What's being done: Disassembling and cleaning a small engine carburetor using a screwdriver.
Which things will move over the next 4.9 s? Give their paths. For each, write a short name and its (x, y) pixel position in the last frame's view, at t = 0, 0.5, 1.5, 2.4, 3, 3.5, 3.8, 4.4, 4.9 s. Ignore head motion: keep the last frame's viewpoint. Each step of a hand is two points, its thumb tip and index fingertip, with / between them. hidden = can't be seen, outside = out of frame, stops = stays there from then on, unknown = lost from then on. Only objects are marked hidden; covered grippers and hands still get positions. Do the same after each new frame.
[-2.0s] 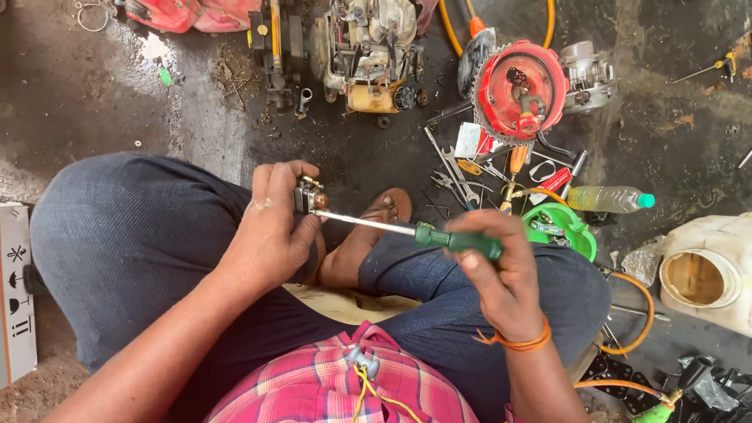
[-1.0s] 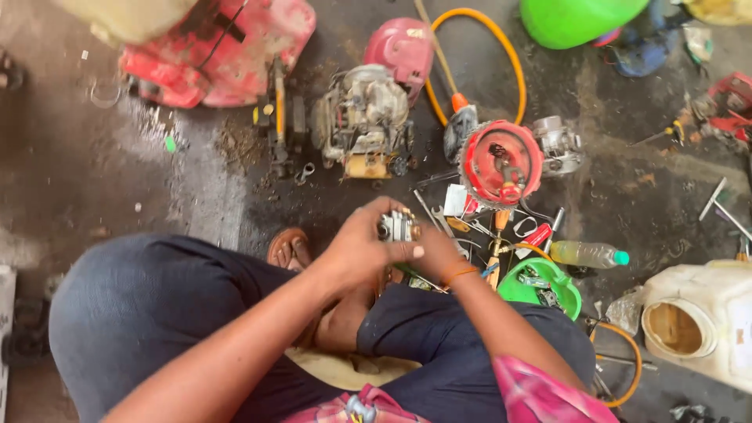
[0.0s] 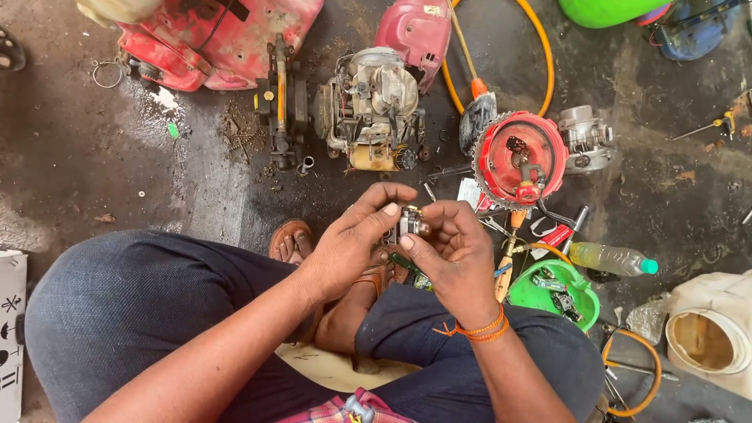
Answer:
metal carburetor body: (392, 228) (387, 230) (373, 244) (363, 225) (362, 228) (363, 230) (368, 239) stops
left hand: (396, 211)/(415, 198) (388, 211)/(408, 200) (388, 206)/(404, 220) (395, 222)/(397, 218) (398, 226)/(400, 225) (398, 227)/(402, 230) (397, 227)/(401, 231) (398, 228)/(403, 222) (400, 233)/(399, 236)
right hand: (408, 243)/(423, 215) (412, 242)/(429, 215) (439, 231)/(428, 207) (432, 234)/(415, 216) (432, 230)/(418, 211) (423, 231)/(421, 208) (423, 230)/(427, 206) (432, 228)/(428, 205) (426, 232)/(435, 206)

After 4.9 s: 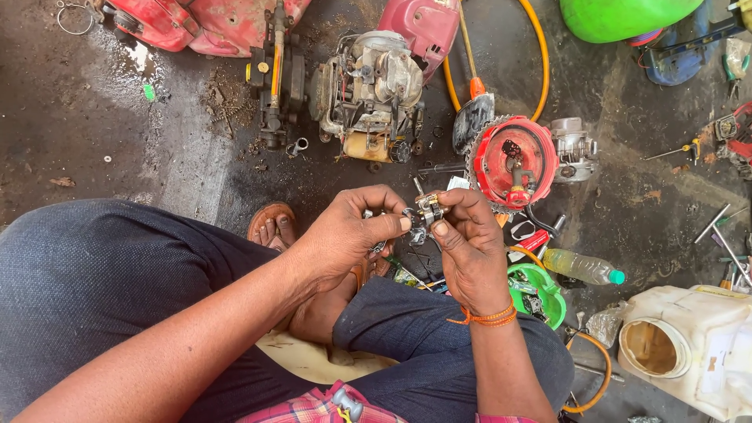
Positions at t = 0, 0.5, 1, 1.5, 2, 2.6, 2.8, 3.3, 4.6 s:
metal carburetor body: (375, 230) (375, 222) (374, 224) (383, 251) (391, 228) (385, 234) (383, 236) (373, 235) (384, 220)
carburetor cover with primer bulb: (429, 210) (426, 215) (434, 202) (430, 226) (434, 232) (426, 221) (429, 233) (402, 202) (394, 169)
thin black diaphragm gasket: (415, 224) (412, 226) (420, 230) hidden hidden hidden hidden hidden (440, 201)
left hand: (408, 224)/(406, 227) (409, 227)/(410, 224) (409, 228)/(407, 225) (419, 222)/(436, 207) (429, 246)/(444, 219) (419, 236)/(426, 218) (419, 242)/(422, 220) (394, 198)/(401, 192) (378, 167)/(391, 172)
right hand: (434, 226)/(445, 200) (440, 225)/(438, 199) (448, 209)/(445, 189) (450, 226)/(440, 197) (429, 249)/(448, 205) (683, 327)/(634, 293) (650, 280)/(596, 261) (557, 158)/(561, 147) (451, 208)/(451, 195)

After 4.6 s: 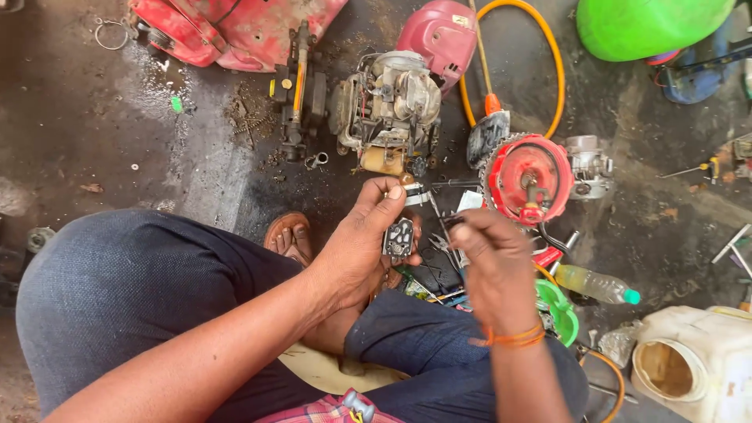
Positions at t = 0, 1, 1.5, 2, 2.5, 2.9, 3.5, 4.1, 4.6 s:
carburetor cover with primer bulb: (410, 190) (408, 196) (412, 202) stops
thin black diaphragm gasket: (452, 221) (439, 235) (435, 238) (411, 241) (404, 249) stops
right hand: (463, 228)/(463, 216) (440, 248)/(460, 232) (442, 259)/(446, 245) (421, 255)/(423, 253) (399, 275)/(400, 265) (389, 276)/(392, 266) (414, 283)/(418, 273) (408, 283)/(411, 270) (404, 283)/(408, 268)

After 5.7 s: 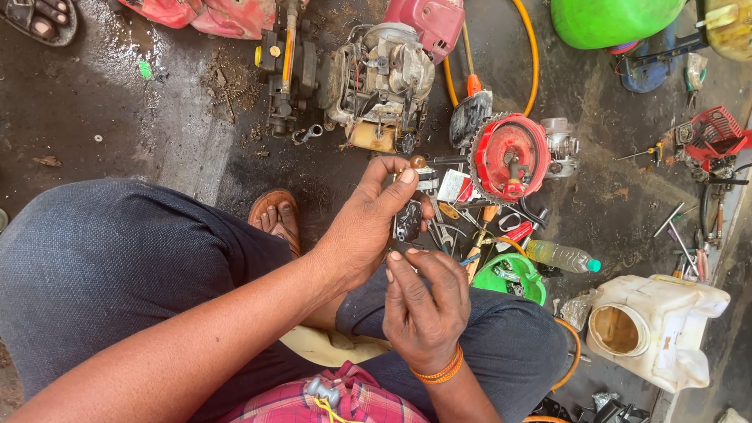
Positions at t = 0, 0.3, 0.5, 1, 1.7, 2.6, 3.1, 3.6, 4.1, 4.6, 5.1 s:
right hand: (395, 269)/(396, 251) (394, 264)/(395, 246) (394, 264)/(397, 245) (393, 260)/(397, 240) (430, 244)/(431, 226) (406, 246)/(418, 228) (405, 248)/(417, 232) (407, 246)/(414, 237) (406, 247)/(410, 238) (407, 246)/(411, 238) (478, 212)/(486, 191)

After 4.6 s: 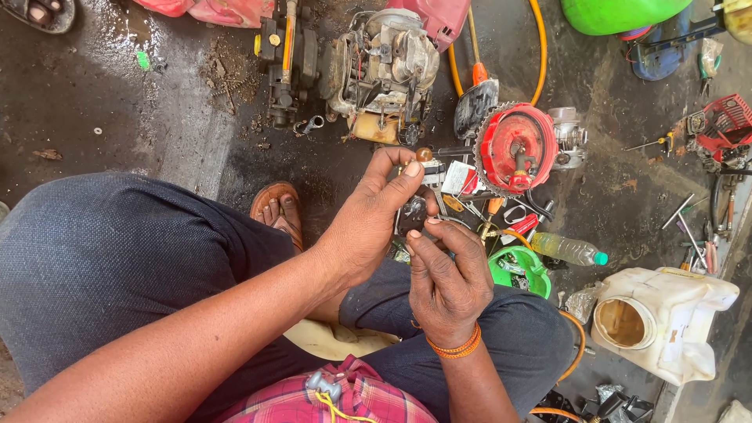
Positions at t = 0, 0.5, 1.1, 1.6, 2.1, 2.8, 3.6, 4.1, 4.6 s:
metal carburetor body: (410, 216) (410, 219) (425, 228) (442, 233) (441, 238) (440, 240) (437, 239) (439, 239) (444, 240)
carburetor cover with primer bulb: (429, 168) (430, 171) (481, 178) (498, 251) (498, 296) (490, 290) (478, 286) (506, 263) (482, 256)
thin black diaphragm gasket: (411, 216) (411, 219) (428, 228) (448, 232) (447, 239) (446, 241) (445, 239) (446, 239) (452, 240)
left hand: (415, 167)/(424, 168) (416, 167)/(424, 167) (429, 178)/(452, 184) (427, 220)/(472, 199) (423, 228)/(474, 211) (424, 231)/(476, 217) (422, 230)/(475, 216) (428, 230)/(478, 213) (433, 238)/(478, 202)
right hand: (410, 242)/(413, 234) (483, 208)/(491, 186) (476, 203)/(482, 156) (508, 271)/(517, 219) (497, 314)/(518, 262) (487, 311)/(508, 256) (475, 306)/(493, 253) (511, 291)/(535, 241) (470, 275)/(507, 248)

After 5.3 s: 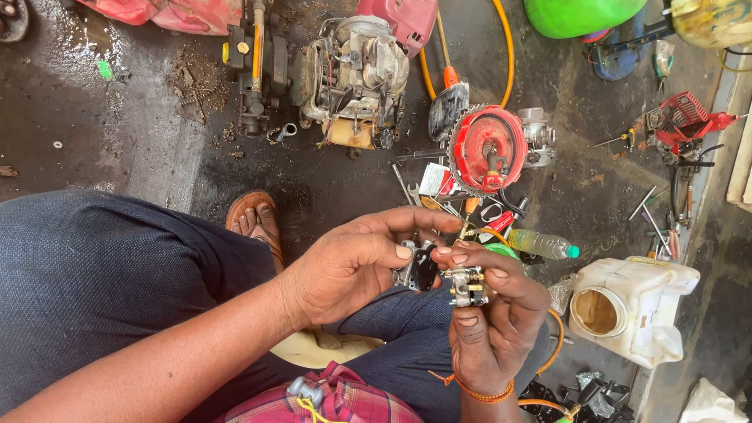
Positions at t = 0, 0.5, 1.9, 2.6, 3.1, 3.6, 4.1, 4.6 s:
metal carburetor body: (416, 264) (414, 268) (420, 260) (413, 256) (401, 249) (392, 236) (393, 219) (381, 213)
carburetor cover with primer bulb: (468, 287) (460, 288) (455, 271) (436, 267) (430, 260) (424, 247) (422, 224) (407, 218)
left hand: (400, 256)/(454, 227) (403, 257)/(458, 232) (416, 264)/(458, 229) (417, 268)/(455, 229) (416, 276)/(437, 209) (415, 260)/(434, 210) (420, 244)/(434, 205) (405, 224)/(420, 195)
right hand: (462, 308)/(495, 280) (455, 308)/(485, 279) (442, 295)/(488, 268) (412, 291)/(458, 260) (416, 285)/(447, 250) (404, 271)/(433, 236) (416, 207)/(416, 198) (384, 223)/(389, 203)

